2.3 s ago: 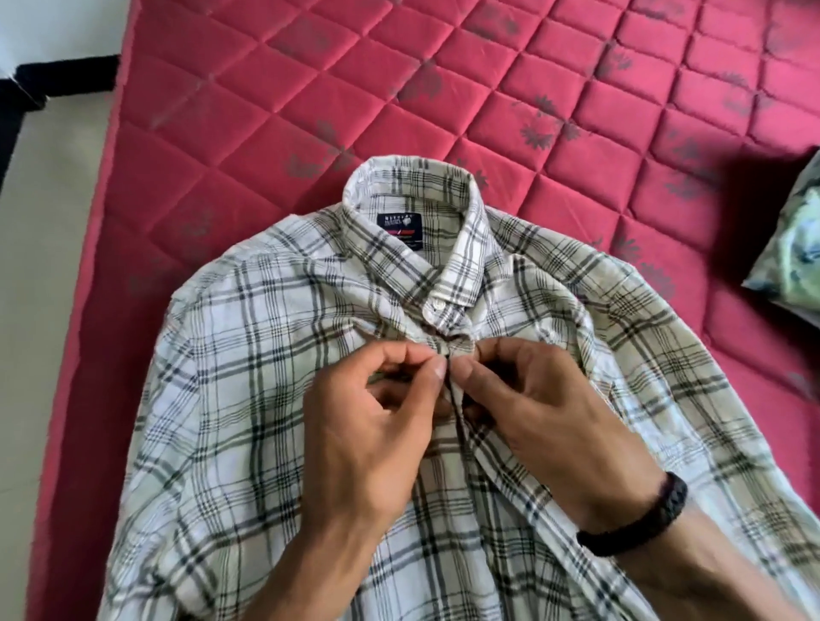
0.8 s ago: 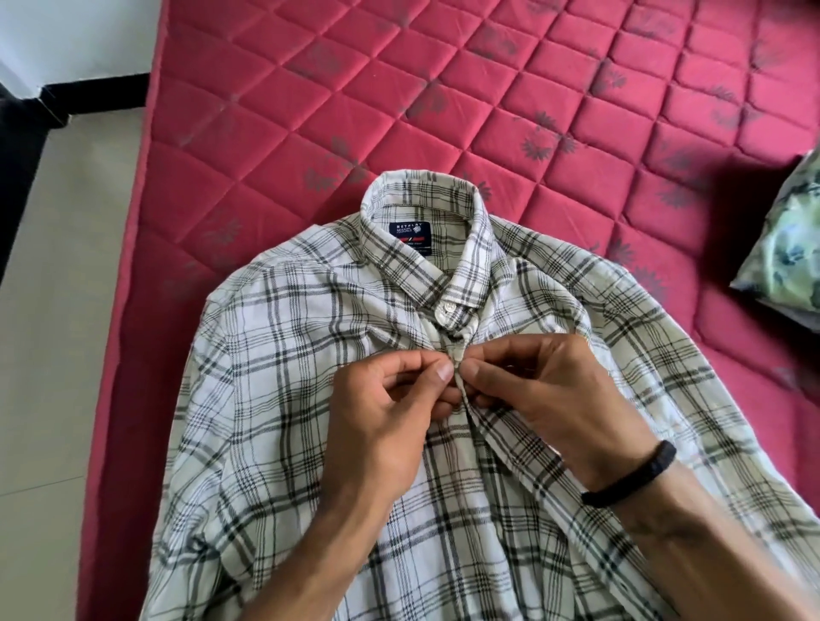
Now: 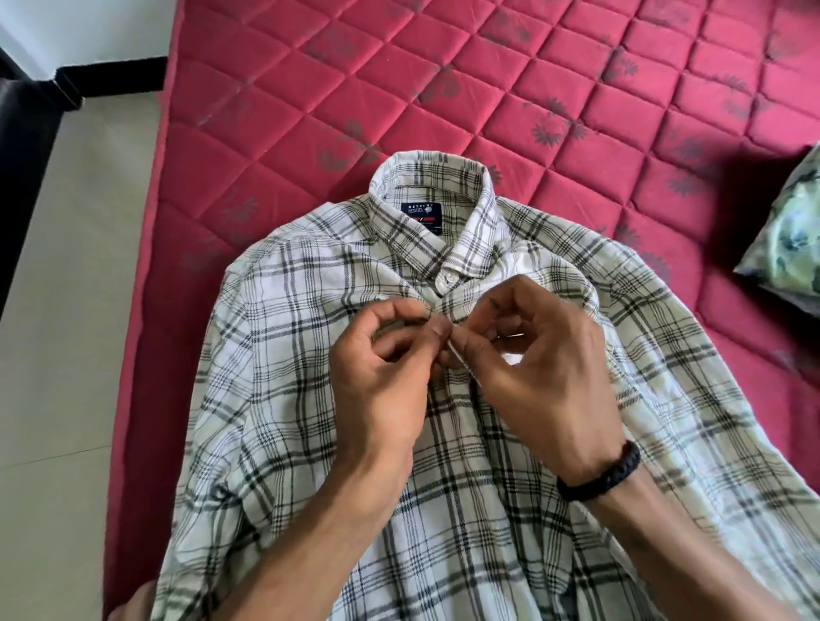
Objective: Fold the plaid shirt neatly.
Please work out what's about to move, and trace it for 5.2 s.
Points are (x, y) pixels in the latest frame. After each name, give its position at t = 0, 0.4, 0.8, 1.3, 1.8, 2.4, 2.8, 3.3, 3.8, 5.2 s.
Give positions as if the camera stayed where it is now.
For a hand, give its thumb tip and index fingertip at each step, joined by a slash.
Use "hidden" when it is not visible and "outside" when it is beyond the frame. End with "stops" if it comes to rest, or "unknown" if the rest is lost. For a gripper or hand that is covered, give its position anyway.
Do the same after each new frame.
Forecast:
white plaid long-sleeve shirt: (459, 487) (468, 479) (472, 490) (502, 509) (517, 527) (511, 512) (513, 505) (501, 506) (506, 491) (540, 612)
left hand: (443, 321)/(425, 311) (458, 281)/(438, 263) (470, 279)/(463, 273) (506, 369)/(507, 354) (520, 374)/(521, 372) (512, 387)/(506, 374) (501, 386)/(497, 370) (516, 371)/(496, 373) (500, 351)/(494, 334) (558, 503)/(556, 503)
right hand: (455, 335)/(477, 329) (470, 281)/(462, 281) (517, 281)/(514, 278) (540, 357)/(553, 370) (534, 385)/(550, 412) (517, 383)/(514, 389) (517, 378)/(514, 386) (510, 384)/(516, 391) (522, 358)/(524, 359) (615, 502)/(617, 527)

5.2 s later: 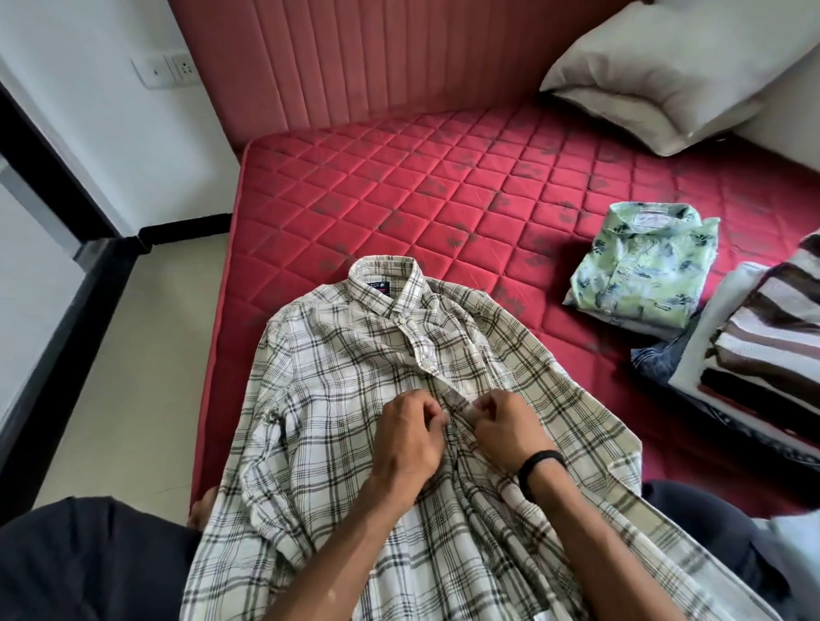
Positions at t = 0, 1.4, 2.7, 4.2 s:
white plaid long-sleeve shirt: (438, 474) (441, 463) (420, 435) (415, 449)
left hand: (442, 412)/(442, 412) (452, 412)/(448, 417) (410, 351)/(408, 340) (466, 437)/(460, 422)
right hand: (474, 411)/(474, 421) (450, 419)/(454, 424) (423, 348)/(419, 345) (476, 427)/(475, 435)

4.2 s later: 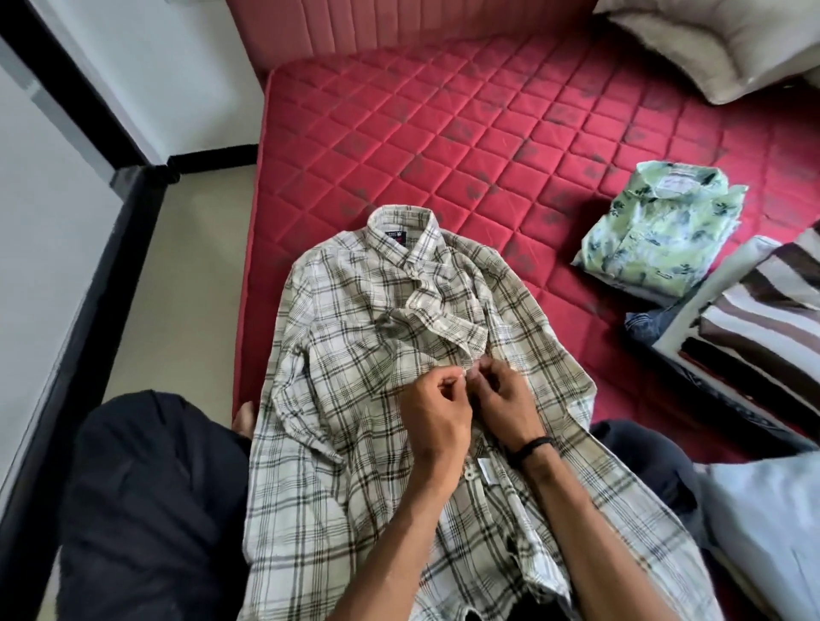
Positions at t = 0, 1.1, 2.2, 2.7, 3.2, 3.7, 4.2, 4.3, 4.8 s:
white plaid long-sleeve shirt: (416, 384) (429, 373) (435, 370) (439, 367) (434, 367) (431, 365) (419, 367) (415, 366) (429, 390)
left hand: (461, 378)/(457, 365) (458, 375)/(452, 364) (454, 381)/(449, 368) (471, 357)/(464, 369) (451, 376)/(456, 377) (450, 372)/(448, 373) (435, 334)/(435, 324) (440, 338)/(438, 326) (449, 343)/(443, 345)
right hand: (470, 371)/(469, 377) (470, 374)/(467, 381) (464, 378)/(459, 383) (463, 379)/(460, 372) (459, 381)/(464, 380) (456, 381)/(459, 380) (447, 328)/(446, 339) (446, 327)/(444, 337) (468, 400)/(470, 402)

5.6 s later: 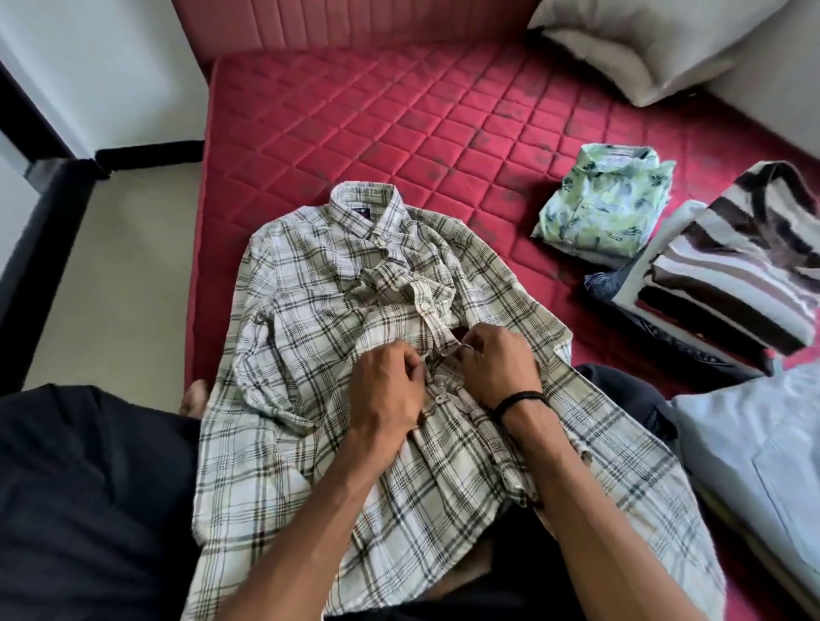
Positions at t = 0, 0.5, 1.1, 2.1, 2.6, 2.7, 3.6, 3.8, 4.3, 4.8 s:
white plaid long-sleeve shirt: (404, 352) (388, 360) (387, 359) (386, 356) (384, 357) (384, 357) (382, 355) (381, 357) (385, 363) (378, 366)
left hand: (417, 364)/(420, 363) (420, 367)/(413, 357) (429, 372)/(421, 363) (426, 366)/(421, 357) (420, 367)/(415, 354) (422, 369)/(416, 355) (418, 355)/(417, 343) (421, 373)/(421, 365) (457, 416)/(451, 410) (451, 413)/(450, 407)
right hand: (471, 353)/(468, 355) (452, 352)/(451, 361) (439, 364)/(437, 363) (439, 362)/(442, 362) (432, 361)/(430, 361) (436, 360)/(435, 362) (435, 353)/(435, 353) (460, 361)/(460, 353) (474, 401)/(482, 393) (467, 438)/(479, 417)

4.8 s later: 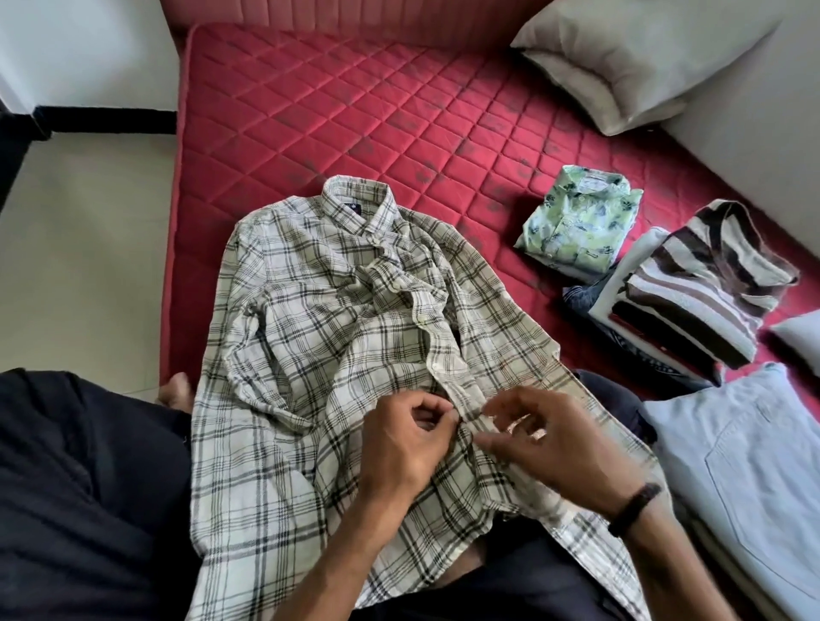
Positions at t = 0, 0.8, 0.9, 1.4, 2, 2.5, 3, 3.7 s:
left hand: (453, 413)/(452, 407) (466, 416)/(465, 401) (463, 417)/(461, 403) (453, 422)/(453, 406) (463, 430)/(464, 406) (463, 435)/(467, 396) (459, 420)/(477, 371) (465, 420)/(471, 397)
right hand: (475, 437)/(485, 418) (491, 399)/(496, 407) (489, 409)/(489, 412) (487, 424)/(493, 435) (470, 427)/(465, 426) (460, 439)/(458, 427) (467, 425)/(462, 400) (474, 414)/(474, 407)

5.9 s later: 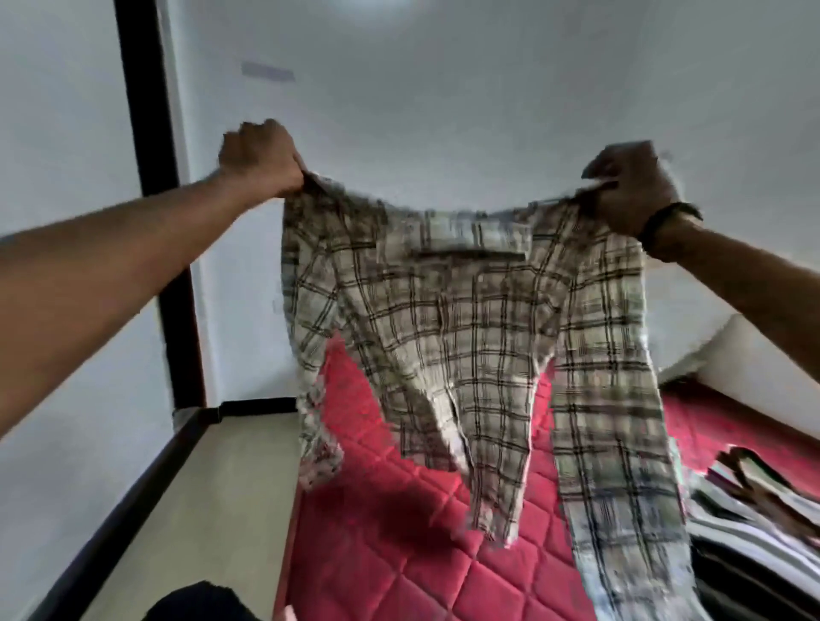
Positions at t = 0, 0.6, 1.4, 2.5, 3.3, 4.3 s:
white plaid long-sleeve shirt: (461, 352) (499, 378) (457, 412) (443, 364) (441, 367) (431, 510)
left hand: (300, 184)/(290, 167) (380, 261)/(341, 266) (322, 257)/(326, 238) (361, 270)/(352, 269) (331, 382)/(334, 377) (347, 607)/(355, 587)
right hand: (580, 187)/(589, 177) (598, 119)/(603, 115) (627, 239)/(617, 235) (545, 252)/(546, 249) (549, 397)/(536, 383) (564, 592)/(575, 577)

